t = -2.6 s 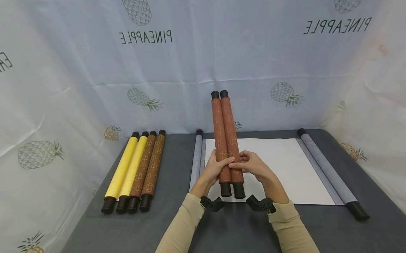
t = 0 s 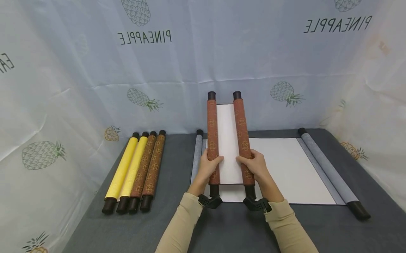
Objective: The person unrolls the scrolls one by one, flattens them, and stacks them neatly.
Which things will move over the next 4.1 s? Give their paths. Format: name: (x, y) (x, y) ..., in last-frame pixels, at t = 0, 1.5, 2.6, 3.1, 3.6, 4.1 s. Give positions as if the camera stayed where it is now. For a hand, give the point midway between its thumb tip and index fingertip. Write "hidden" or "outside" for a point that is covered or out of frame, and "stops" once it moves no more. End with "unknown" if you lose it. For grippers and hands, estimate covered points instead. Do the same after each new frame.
left hand: (218, 153) (213, 151) (209, 151) (210, 151) (206, 149) (204, 149)
right hand: (241, 156) (247, 153) (255, 150) (254, 152) (256, 151) (262, 151)

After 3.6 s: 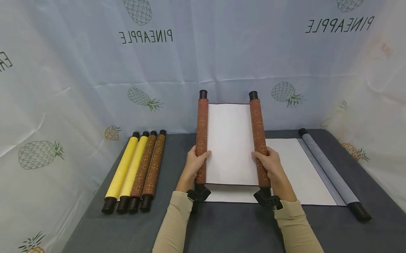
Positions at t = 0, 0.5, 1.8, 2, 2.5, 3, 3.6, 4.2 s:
left hand: (207, 149) (205, 149) (200, 150) (198, 149) (201, 151) (198, 148) stops
right hand: (257, 152) (263, 151) (263, 151) (265, 151) (269, 151) (272, 149) (274, 149) (277, 150)

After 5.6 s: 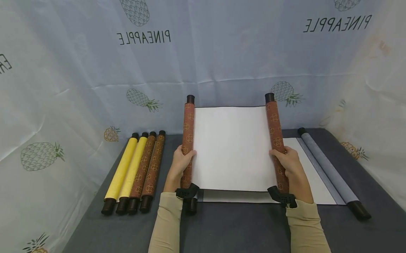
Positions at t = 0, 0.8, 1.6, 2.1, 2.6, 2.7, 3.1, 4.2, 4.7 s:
left hand: (191, 148) (185, 150) (184, 151) (182, 151) (181, 152) (180, 152) (177, 152) (179, 154) (175, 151)
right hand: (277, 149) (280, 149) (284, 151) (283, 151) (285, 152) (285, 152) (284, 151) (290, 150) (290, 151)

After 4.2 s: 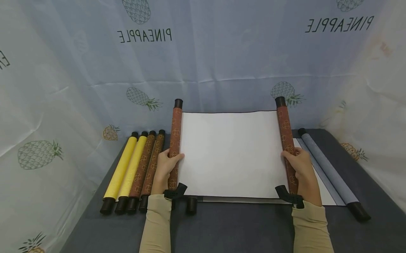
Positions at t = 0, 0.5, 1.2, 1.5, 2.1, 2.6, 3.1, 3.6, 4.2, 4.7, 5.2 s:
left hand: (179, 154) (175, 150) (173, 150) (172, 150) (172, 151) (170, 150) (171, 149) (168, 147) (168, 149) (167, 149) (165, 146)
right hand: (291, 150) (291, 152) (289, 150) (292, 150) (298, 152) (302, 150) (302, 148) (305, 146) (305, 150) (307, 149) (313, 148)

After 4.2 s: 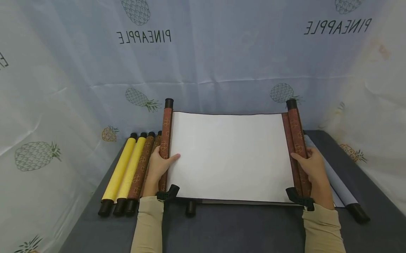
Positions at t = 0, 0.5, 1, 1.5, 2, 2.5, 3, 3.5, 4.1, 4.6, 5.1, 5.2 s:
reddish-brown patterned scroll: (230, 156) (231, 155) (232, 155) (233, 157) (235, 158) (236, 158) (237, 156) (242, 161) (242, 166) stops
left hand: (168, 150) (166, 150) (164, 147) (163, 147) (169, 154) (166, 152) (164, 149) (173, 154) (178, 158) stops
right hand: (304, 151) (306, 151) (312, 149) (314, 151) (316, 151) (317, 151) (319, 151) (323, 151) (317, 158) (312, 160) stops

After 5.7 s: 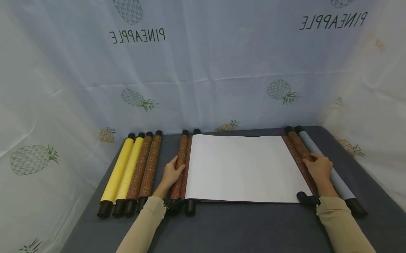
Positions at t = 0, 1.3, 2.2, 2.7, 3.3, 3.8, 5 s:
brown scroll with gold pattern: (145, 168) (145, 168) (145, 168) (145, 168) (144, 171) (153, 167) (166, 157)
left hand: (179, 161) (157, 166) (131, 179) (136, 182) (134, 178) (155, 178) (169, 170)
right hand: (311, 158) (258, 160) (173, 186) (144, 198) (145, 195) (157, 187) (180, 185)

